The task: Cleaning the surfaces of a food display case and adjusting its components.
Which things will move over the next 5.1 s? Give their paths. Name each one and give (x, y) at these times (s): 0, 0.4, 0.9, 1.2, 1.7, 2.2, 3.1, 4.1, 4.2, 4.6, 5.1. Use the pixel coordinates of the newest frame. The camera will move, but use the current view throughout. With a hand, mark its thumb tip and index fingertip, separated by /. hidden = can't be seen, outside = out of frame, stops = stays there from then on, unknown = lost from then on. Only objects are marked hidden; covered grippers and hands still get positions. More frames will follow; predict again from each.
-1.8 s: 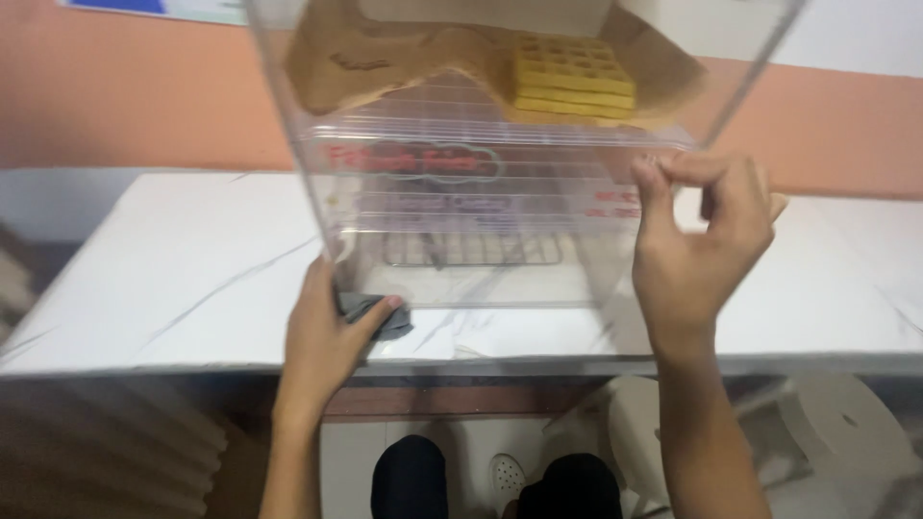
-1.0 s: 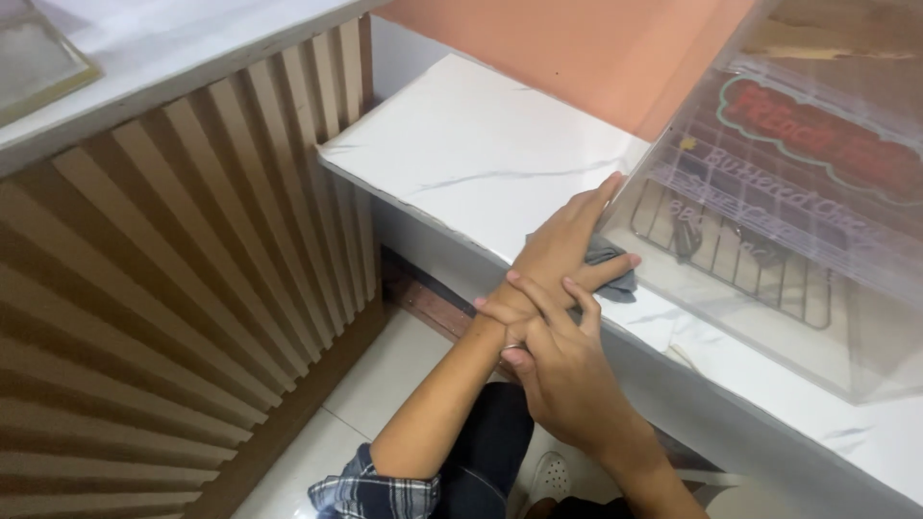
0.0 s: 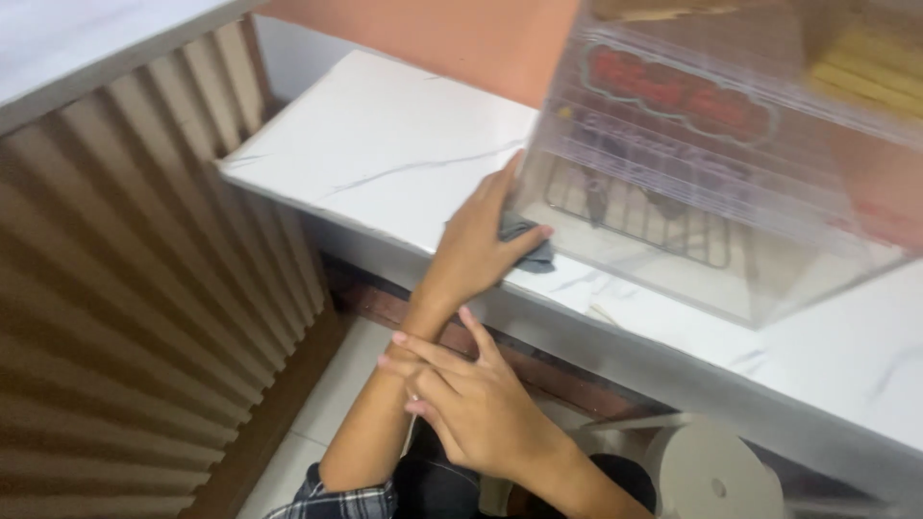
left hand: (551, 235)/(521, 150) (569, 239)/(541, 164) (570, 233)/(534, 158) (567, 234)/(536, 165) (571, 233)/(539, 163) (570, 233)/(533, 163) (573, 232)/(537, 157) (572, 235)/(533, 164) (574, 235)/(535, 165) stops
right hand: (416, 402)/(413, 393) (510, 396)/(516, 406) outside outside outside outside outside outside (916, 181)/outside (921, 177)/outside outside

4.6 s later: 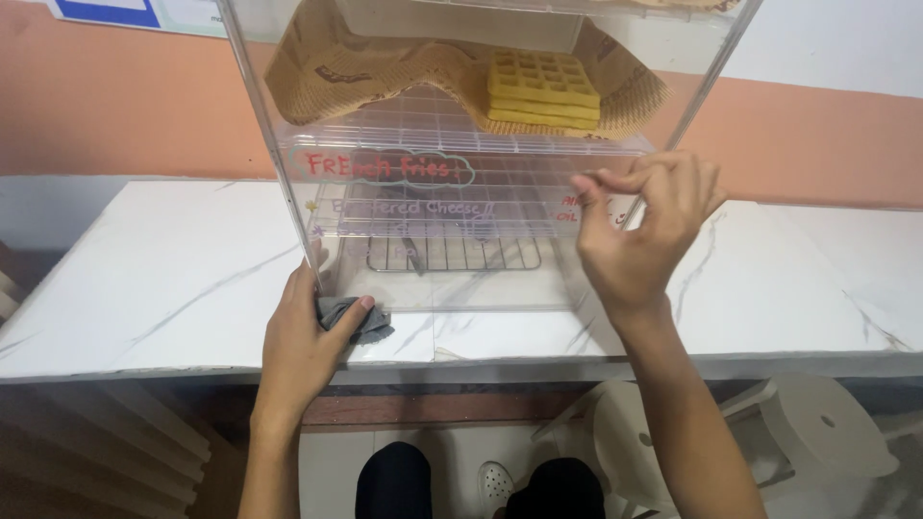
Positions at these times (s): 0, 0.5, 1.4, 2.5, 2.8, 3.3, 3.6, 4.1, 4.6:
small metal coin: (590, 174) (618, 163) (619, 161) (604, 176) (606, 164) (604, 184) (610, 169) (614, 187) (617, 163)
right hand: (573, 178)/(599, 197) (594, 171)/(624, 187) (604, 164)/(634, 189) (596, 172)/(625, 194) (598, 168)/(627, 185) (601, 178)/(624, 201) (595, 167)/(624, 192) (605, 177)/(632, 204) (598, 172)/(629, 195)

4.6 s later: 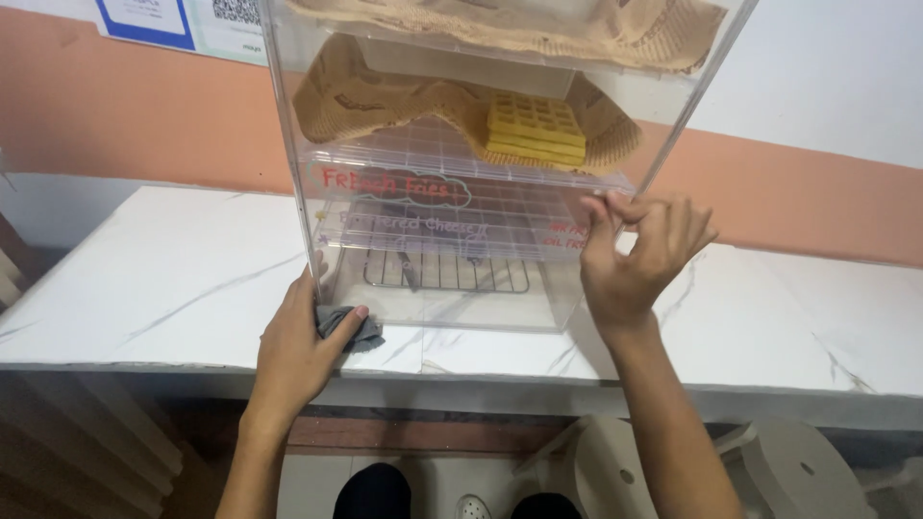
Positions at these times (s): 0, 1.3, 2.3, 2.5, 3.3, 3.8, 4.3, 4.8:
small metal coin: (598, 195) (610, 214) (562, 220) (570, 212) (571, 219) (584, 216) (592, 211) (583, 216)
right hand: (582, 203)/(609, 223) (612, 213)/(609, 233) (568, 213)/(585, 245) (572, 214)/(584, 240) (564, 220)/(584, 247) (573, 219)/(588, 246) (579, 216)/(596, 244) (581, 221)/(592, 234)

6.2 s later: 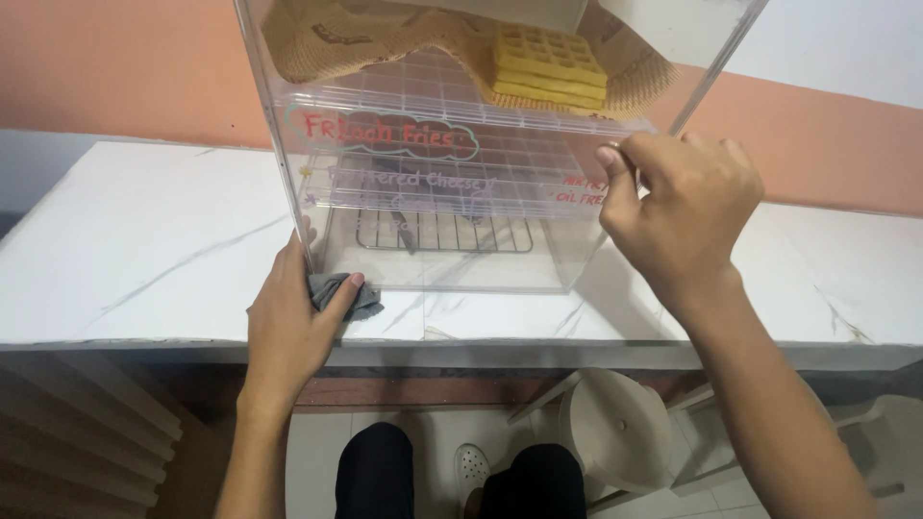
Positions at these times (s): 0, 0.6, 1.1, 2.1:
small metal coin: (611, 146) (605, 168) (600, 169) (649, 156)
right hand: (606, 157)/(620, 181) (599, 170)/(613, 192) (602, 169)/(611, 187) (633, 169)/(631, 186)

